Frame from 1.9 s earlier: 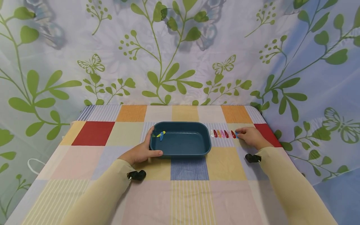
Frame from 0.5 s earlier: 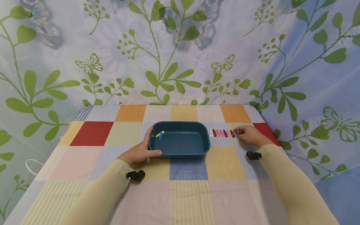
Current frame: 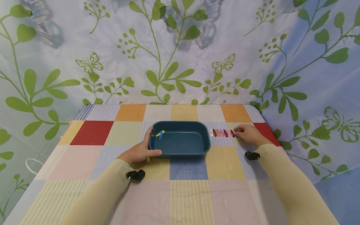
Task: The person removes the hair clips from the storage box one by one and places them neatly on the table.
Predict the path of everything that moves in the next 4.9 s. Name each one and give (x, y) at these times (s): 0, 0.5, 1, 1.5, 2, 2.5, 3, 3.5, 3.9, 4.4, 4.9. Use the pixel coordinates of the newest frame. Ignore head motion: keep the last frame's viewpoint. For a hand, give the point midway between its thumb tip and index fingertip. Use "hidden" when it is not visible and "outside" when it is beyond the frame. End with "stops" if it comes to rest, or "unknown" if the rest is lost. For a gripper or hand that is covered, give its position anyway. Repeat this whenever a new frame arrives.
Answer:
right hand: (238, 133) (238, 133) (239, 133) (240, 133) (239, 133) (236, 126) (217, 120) (207, 119) (198, 120) (184, 121) (173, 124)

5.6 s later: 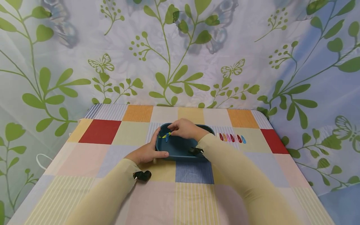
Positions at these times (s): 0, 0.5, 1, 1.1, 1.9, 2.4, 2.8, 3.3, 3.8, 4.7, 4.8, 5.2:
blue hair clip: (167, 137) (167, 137) (167, 139) (167, 139) (167, 140) hidden hidden hidden hidden (173, 132) (176, 130) (192, 125)
right hand: (171, 131) (169, 136) (168, 139) (168, 139) (169, 139) (169, 142) (169, 142) (169, 142) (168, 143) (173, 132) (176, 130) (192, 123)

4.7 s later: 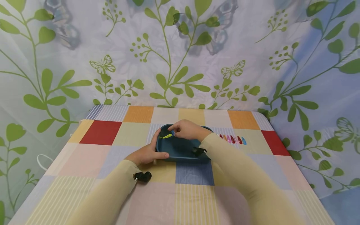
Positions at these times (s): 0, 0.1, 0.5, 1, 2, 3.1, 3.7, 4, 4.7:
blue hair clip: (173, 133) (176, 131) (192, 125) (219, 124) (249, 134) (249, 139) stops
right hand: (173, 133) (176, 131) (193, 124) (220, 124) (253, 135) (251, 141) stops

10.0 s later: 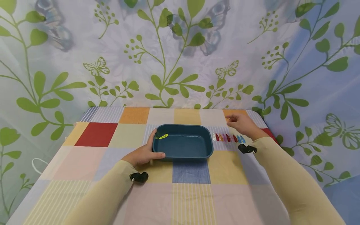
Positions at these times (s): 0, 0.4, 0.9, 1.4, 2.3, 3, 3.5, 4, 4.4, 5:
yellow hair clip: (164, 136) (164, 136) (164, 136) (163, 137) (167, 139) stops
right hand: (229, 121) (192, 124) (167, 136) (163, 141) (167, 141) (170, 141) (171, 143) (170, 143) stops

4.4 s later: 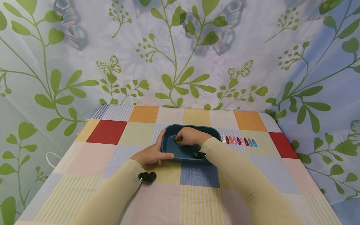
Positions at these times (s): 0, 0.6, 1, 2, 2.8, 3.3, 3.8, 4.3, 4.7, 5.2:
yellow hair clip: (178, 142) (178, 141) (179, 138) (213, 123) (257, 129) (264, 136) (266, 141) (264, 141) (260, 141) (259, 142)
right hand: (179, 143) (179, 141) (180, 140) (215, 124) (260, 129) (267, 136) (270, 141) (267, 141) (264, 141) (263, 142)

